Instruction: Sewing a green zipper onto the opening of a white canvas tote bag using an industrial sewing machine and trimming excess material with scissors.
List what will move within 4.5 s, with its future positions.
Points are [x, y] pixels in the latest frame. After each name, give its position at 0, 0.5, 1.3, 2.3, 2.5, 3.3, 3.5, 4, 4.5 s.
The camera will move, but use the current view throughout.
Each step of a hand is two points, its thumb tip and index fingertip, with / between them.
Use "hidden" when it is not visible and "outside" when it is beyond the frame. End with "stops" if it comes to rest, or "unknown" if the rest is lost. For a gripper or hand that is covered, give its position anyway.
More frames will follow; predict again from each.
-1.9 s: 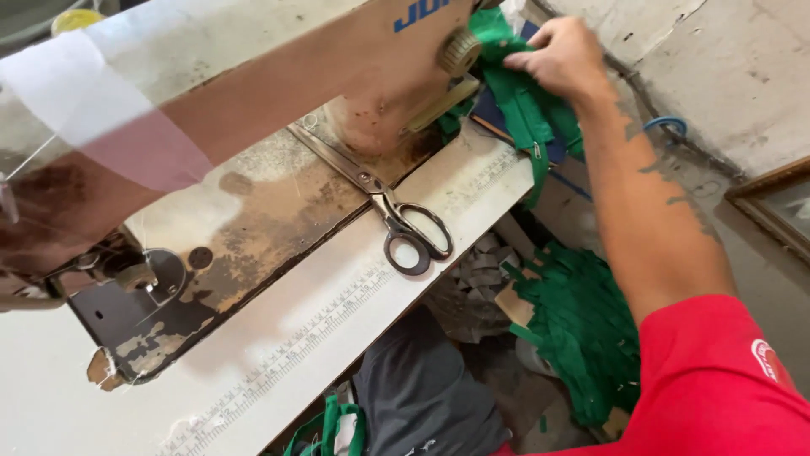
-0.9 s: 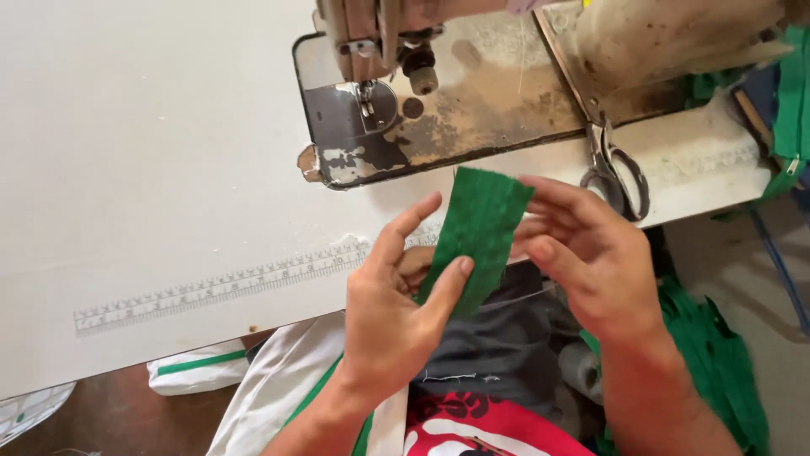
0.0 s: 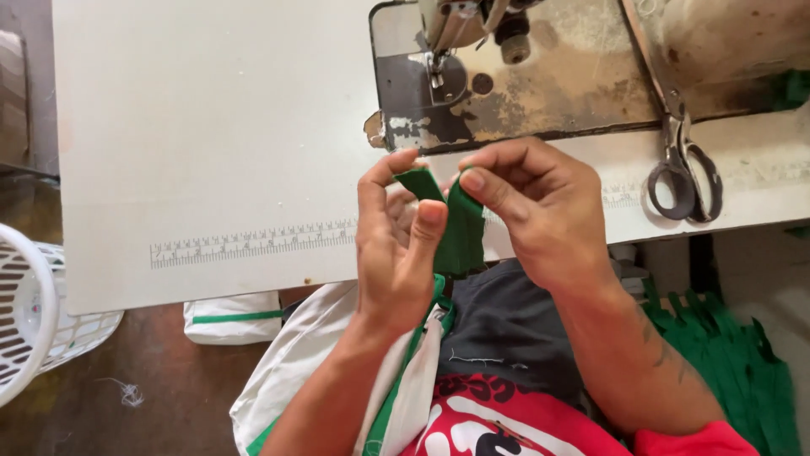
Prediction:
green zipper with fabric strip: [458, 234] [421, 174] [384, 213] [434, 193] [433, 194] [442, 186] [448, 189] [445, 188] [437, 189]
left hand: [422, 197]/[415, 175] [407, 160]/[426, 138] [417, 134]/[428, 101] [425, 125]/[415, 95] [422, 126]/[415, 98] [432, 106]/[423, 72] [433, 111]/[425, 72] [430, 111]/[422, 73] [431, 122]/[421, 83]
right hand: [467, 177]/[473, 168] [454, 153]/[458, 143] [480, 118]/[437, 104] [443, 164]/[438, 122] [440, 150]/[450, 108] [439, 135]/[444, 81] [443, 135]/[446, 86] [443, 138]/[445, 82] [464, 58]/[459, 30]

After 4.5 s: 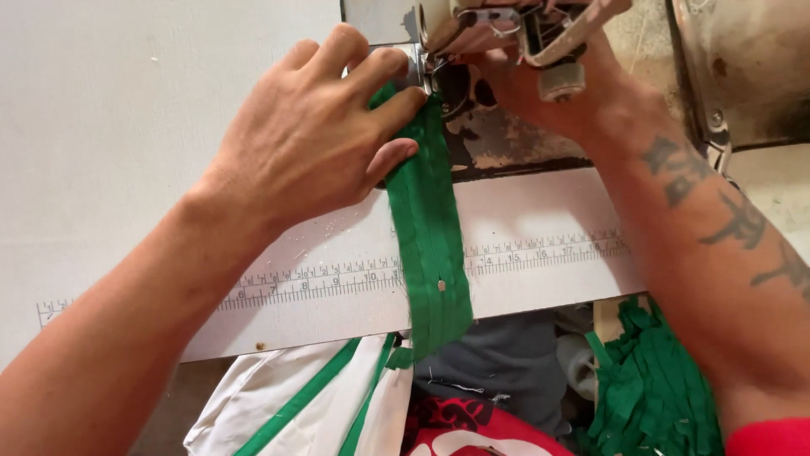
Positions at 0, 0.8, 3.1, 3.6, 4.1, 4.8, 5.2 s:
green zipper with fabric strip: [428, 228] [422, 233] [422, 229] [416, 270] [397, 302] [420, 295] [411, 289]
large metal scissors: [715, 127] [715, 127] [715, 127] [715, 127] [711, 159] [524, 348] [508, 324]
left hand: [424, 151]/[413, 97] [415, 149]/[409, 92] [448, 215]/[421, 123] [436, 290]/[402, 198] [418, 328]/[388, 258] [445, 313]/[393, 257] [441, 311]/[391, 255]
right hand: [466, 53]/[463, 16] [524, 110]/[538, 111] unknown

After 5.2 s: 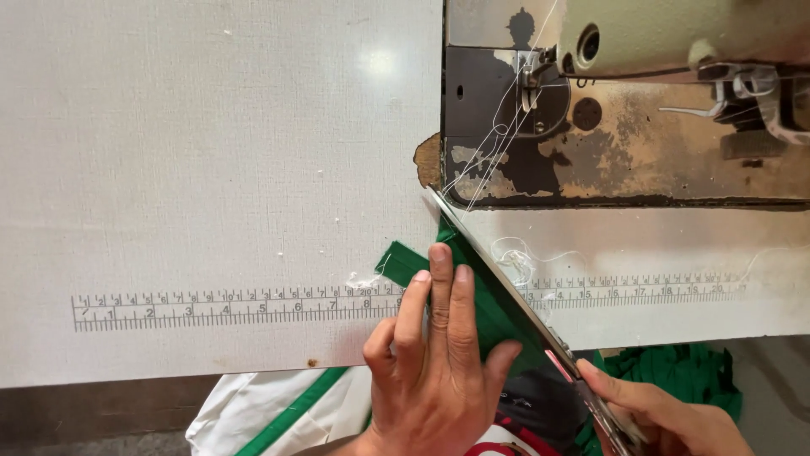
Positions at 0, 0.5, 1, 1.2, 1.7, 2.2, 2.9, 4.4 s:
green zipper with fabric strip: [487, 314] [496, 327] [494, 318] [425, 307] [154, 179] [141, 254] [433, 181] [446, 216]
large metal scissors: [557, 348] [562, 361] [552, 341] [669, 300] [721, 244] [774, 185] stops
left hand: [522, 343]/[465, 271] [524, 342]/[467, 268] [515, 353]/[459, 269] [425, 337]/[418, 230] [296, 202]/[339, 161] [260, 284]/[288, 276] [466, 307]/[482, 300] [490, 349]/[459, 357]
right hand: [614, 449]/[587, 367] [597, 440]/[561, 350] [583, 455]/[567, 345] [671, 403]/[679, 307] [646, 191]/[675, 116] [560, 159]/[560, 178] [539, 330]/[516, 314] [497, 338]/[522, 362]

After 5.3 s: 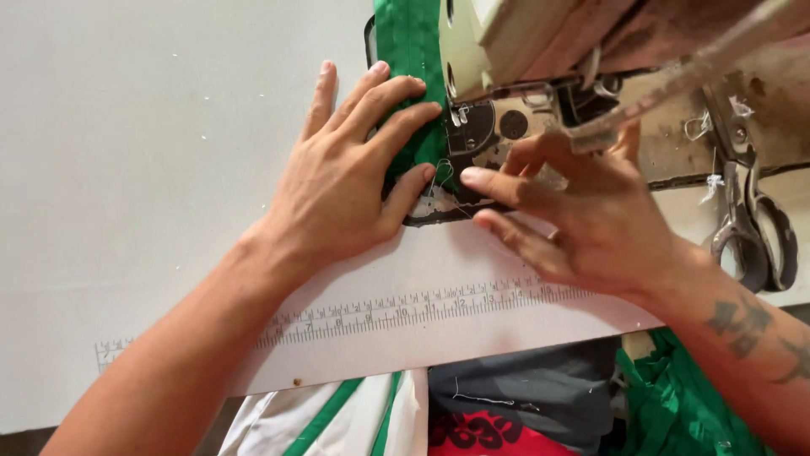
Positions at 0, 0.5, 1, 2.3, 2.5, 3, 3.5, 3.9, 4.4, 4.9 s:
green zipper with fabric strip: [411, 57] [410, 63] [406, 55] [413, 36] [414, 36] [420, 40] stops
left hand: [433, 162]/[438, 103] [422, 160]/[433, 108] [421, 163]/[428, 103] [437, 142]/[441, 74] [434, 144]/[439, 70] [432, 172]/[442, 80] [434, 182]/[445, 84] [433, 165]/[446, 87] [429, 163]/[445, 82] [428, 171]/[445, 83]
right hand: [481, 215]/[478, 172] [441, 255]/[442, 175] [486, 326]/[513, 310] [470, 212]/[475, 154] [469, 217]/[472, 160] [446, 248]/[452, 184] [447, 251]/[453, 188] [448, 245]/[456, 189] [439, 197]/[461, 175] [452, 178]/[460, 180]

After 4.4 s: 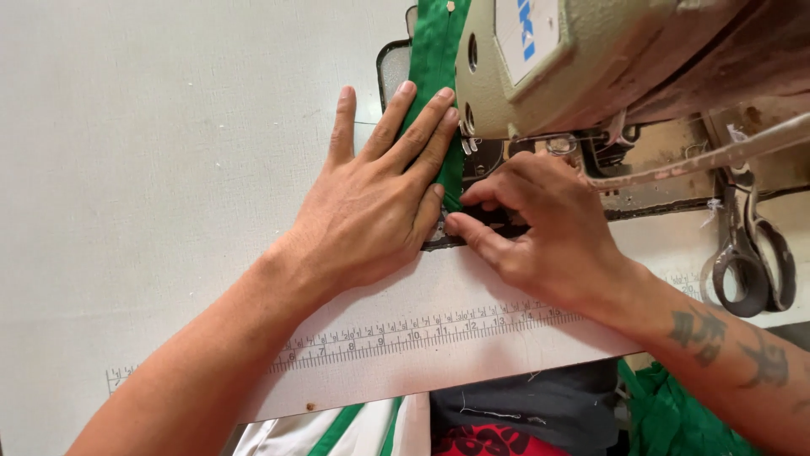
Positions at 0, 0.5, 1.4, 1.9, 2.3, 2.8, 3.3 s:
green zipper with fabric strip: [434, 66] [436, 66] [427, 66] [421, 36] [420, 38] [414, 57] [415, 53]
left hand: [441, 188]/[457, 110] [440, 196]/[456, 111] [447, 184]/[451, 100] [456, 140]/[446, 60] [456, 141]/[444, 60] [450, 138]/[438, 62] [454, 131]/[440, 50]
right hand: [450, 220]/[472, 199] [461, 200]/[469, 202] [457, 253]/[464, 208] [468, 216]/[467, 165] [477, 209]/[479, 152] [608, 110]/[504, 126] outside

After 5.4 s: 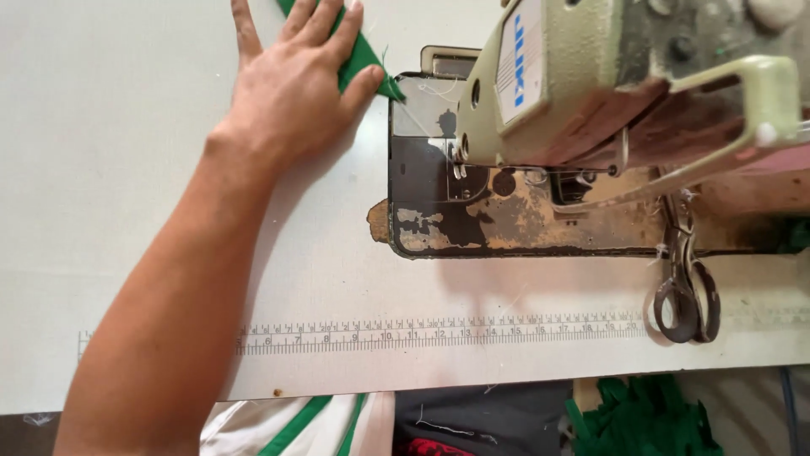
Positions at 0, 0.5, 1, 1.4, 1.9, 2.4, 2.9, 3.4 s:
green zipper with fabric strip: [335, 28] [162, 221] [144, 300] [148, 307] [200, 250] [199, 252] [187, 268] [260, 306]
large metal scissors: [678, 228] [578, 300] [495, 361] [442, 399] [534, 407] [493, 415] [492, 391] [500, 429]
left hand: [381, 66]/[361, 5] [305, 253]/[231, 185] [316, 304]/[311, 266] [304, 293]/[301, 267] [279, 344]/[301, 339] [274, 340]/[304, 334] [279, 366]/[302, 349] [367, 389]/[237, 282]

